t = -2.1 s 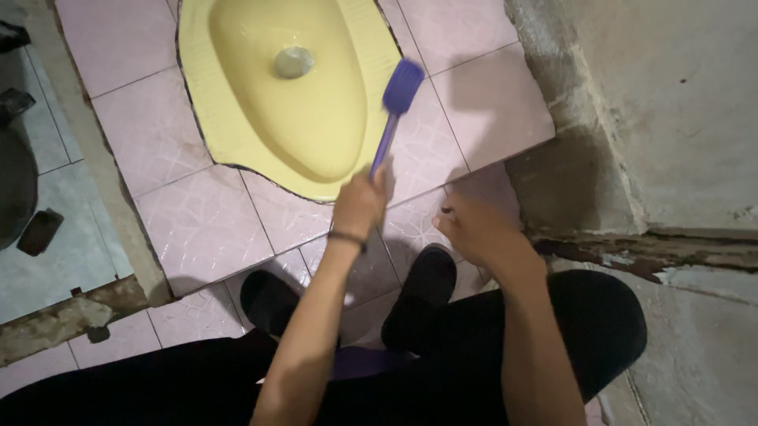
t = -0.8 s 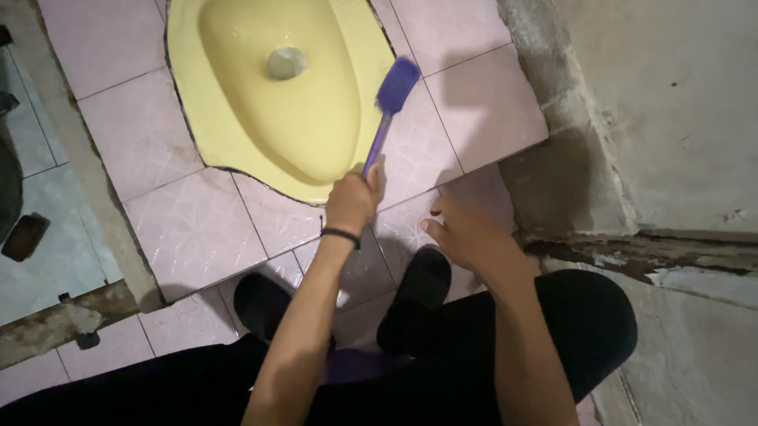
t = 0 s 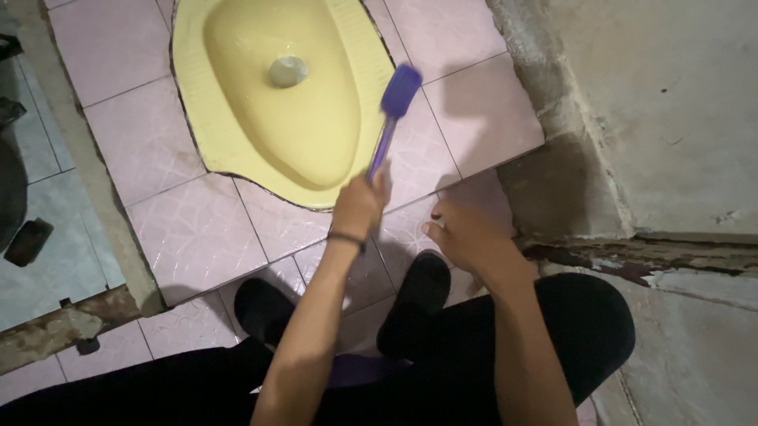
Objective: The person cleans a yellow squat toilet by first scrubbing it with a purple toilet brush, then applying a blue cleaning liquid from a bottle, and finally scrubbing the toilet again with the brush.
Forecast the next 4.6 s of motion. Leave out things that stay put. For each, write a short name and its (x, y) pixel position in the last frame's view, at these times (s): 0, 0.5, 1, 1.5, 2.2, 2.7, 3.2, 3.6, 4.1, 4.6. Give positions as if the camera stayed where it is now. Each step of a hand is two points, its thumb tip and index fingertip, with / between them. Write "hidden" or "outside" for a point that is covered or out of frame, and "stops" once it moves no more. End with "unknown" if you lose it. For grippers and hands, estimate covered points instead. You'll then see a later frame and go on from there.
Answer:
purple toilet brush: (384, 143) (378, 148) (355, 230) (368, 192) (365, 179) (390, 133) (379, 154) (373, 177) (386, 150) (394, 130)
left hand: (382, 171)/(377, 185) (375, 177)/(369, 190) (355, 255)/(346, 278) (365, 223)/(363, 244) (361, 206)/(357, 213) (384, 155)/(377, 167) (375, 175)/(372, 186) (367, 199)/(371, 202) (385, 166)/(381, 197) (386, 147)/(385, 182)

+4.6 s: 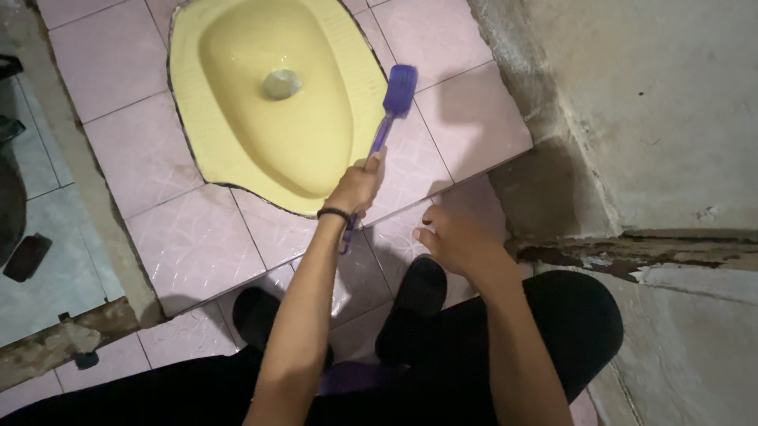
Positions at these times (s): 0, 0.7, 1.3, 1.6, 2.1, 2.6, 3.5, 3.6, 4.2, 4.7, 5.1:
purple toilet brush: (381, 140) (379, 141) (374, 143) (353, 205) (371, 154) (370, 145) (360, 195) (352, 223) (346, 236) (359, 200) (357, 205)
left hand: (375, 156)/(375, 190) (373, 158)/(372, 180) (368, 161)/(367, 188) (351, 228)/(347, 251) (367, 173)/(366, 199) (369, 162)/(367, 181) (359, 220)/(354, 235) (352, 244)/(344, 266) (344, 260)/(338, 290) (358, 226)/(354, 243) (358, 227)/(354, 249)

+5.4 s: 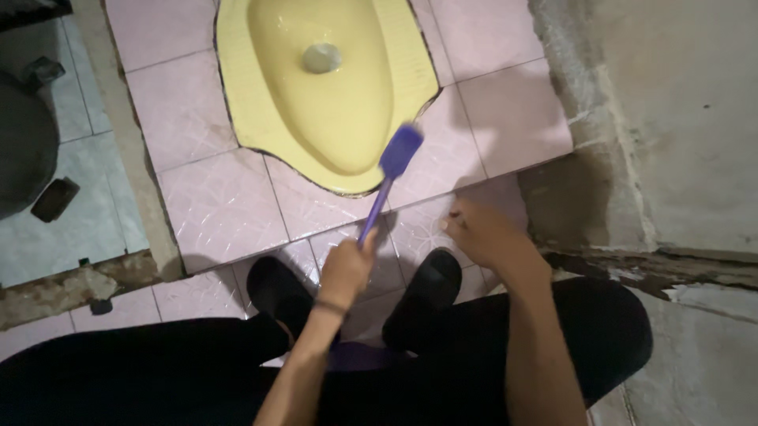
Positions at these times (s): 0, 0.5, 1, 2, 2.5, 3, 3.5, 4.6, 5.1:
purple toilet brush: (379, 202) (386, 184) (380, 211) (316, 239) (267, 195) (225, 129) (194, 39) outside outside
left hand: (374, 230)/(363, 254) (378, 213)/(373, 221) (374, 238)/(363, 260) (313, 269)/(312, 299) (269, 204)/(291, 229) (238, 151)/(262, 163) (186, 163)/(211, 163) (144, 131)/(169, 133) (151, 132)/(174, 134)
right hand: (444, 224)/(454, 218) (440, 225)/(451, 220) (439, 222)/(451, 215) (427, 221)/(440, 212) (313, 234)/(317, 227) (252, 170)/(263, 166) (221, 97)/(230, 81) (252, 31)/(268, 38) (227, 19)/(245, 30)

